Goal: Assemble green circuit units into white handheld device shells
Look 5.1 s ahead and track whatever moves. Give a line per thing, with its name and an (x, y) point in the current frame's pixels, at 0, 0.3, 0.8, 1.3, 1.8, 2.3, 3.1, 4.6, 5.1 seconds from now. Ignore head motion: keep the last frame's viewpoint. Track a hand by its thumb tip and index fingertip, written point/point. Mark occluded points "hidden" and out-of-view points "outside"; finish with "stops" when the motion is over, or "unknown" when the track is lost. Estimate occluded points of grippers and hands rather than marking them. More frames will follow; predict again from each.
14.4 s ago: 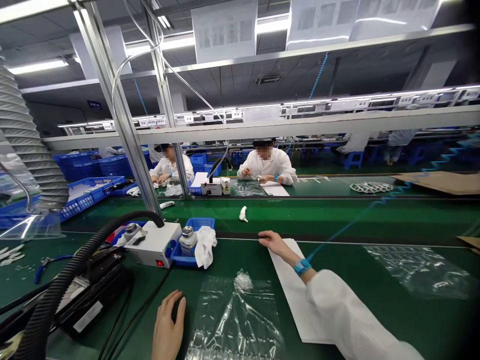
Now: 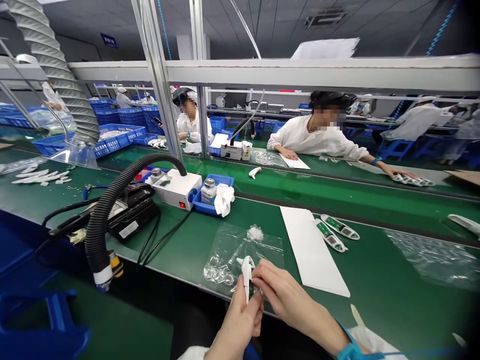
white front shell with display window and buttons: (246, 279) (233, 279) (257, 300) (209, 306) (199, 292) (208, 297) (210, 300) (103, 320) (146, 319)
white device body with green circuit board: (251, 281) (240, 276) (233, 304) (189, 311) (185, 297) (191, 301) (192, 305) (100, 334) (114, 318)
left hand: (265, 286)/(255, 275) (249, 281)/(247, 280) (247, 302)/(245, 305) (210, 309)/(204, 318) (197, 297)/(195, 294) (204, 299)/(202, 302) (207, 302)/(205, 307) (74, 325)/(107, 314) (97, 304)/(122, 300)
right hand: (257, 279)/(254, 287) (261, 229)/(260, 236) (251, 252)/(250, 269) (216, 259)/(214, 266) (215, 258)/(216, 265) (211, 269)/(213, 279) (212, 277)/(220, 283) (108, 298)/(106, 319) (151, 300)/(140, 325)

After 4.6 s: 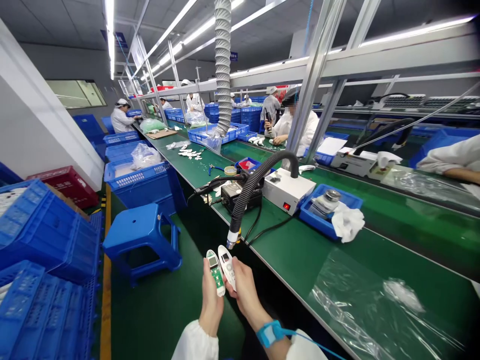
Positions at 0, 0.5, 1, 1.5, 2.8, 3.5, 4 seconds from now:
white front shell with display window and buttons: (227, 267) (259, 292) (302, 338) (303, 334) outside outside outside
white device body with green circuit board: (215, 273) (226, 269) (262, 316) (286, 319) outside outside outside
left hand: (209, 257)/(223, 263) (223, 253)/(234, 260) (259, 293)/(265, 293) (300, 317)/(289, 301) outside unknown
right hand: (234, 254)/(226, 268) (266, 280)/(251, 293) (312, 330)/(289, 331) (306, 351)/(294, 312) outside outside outside

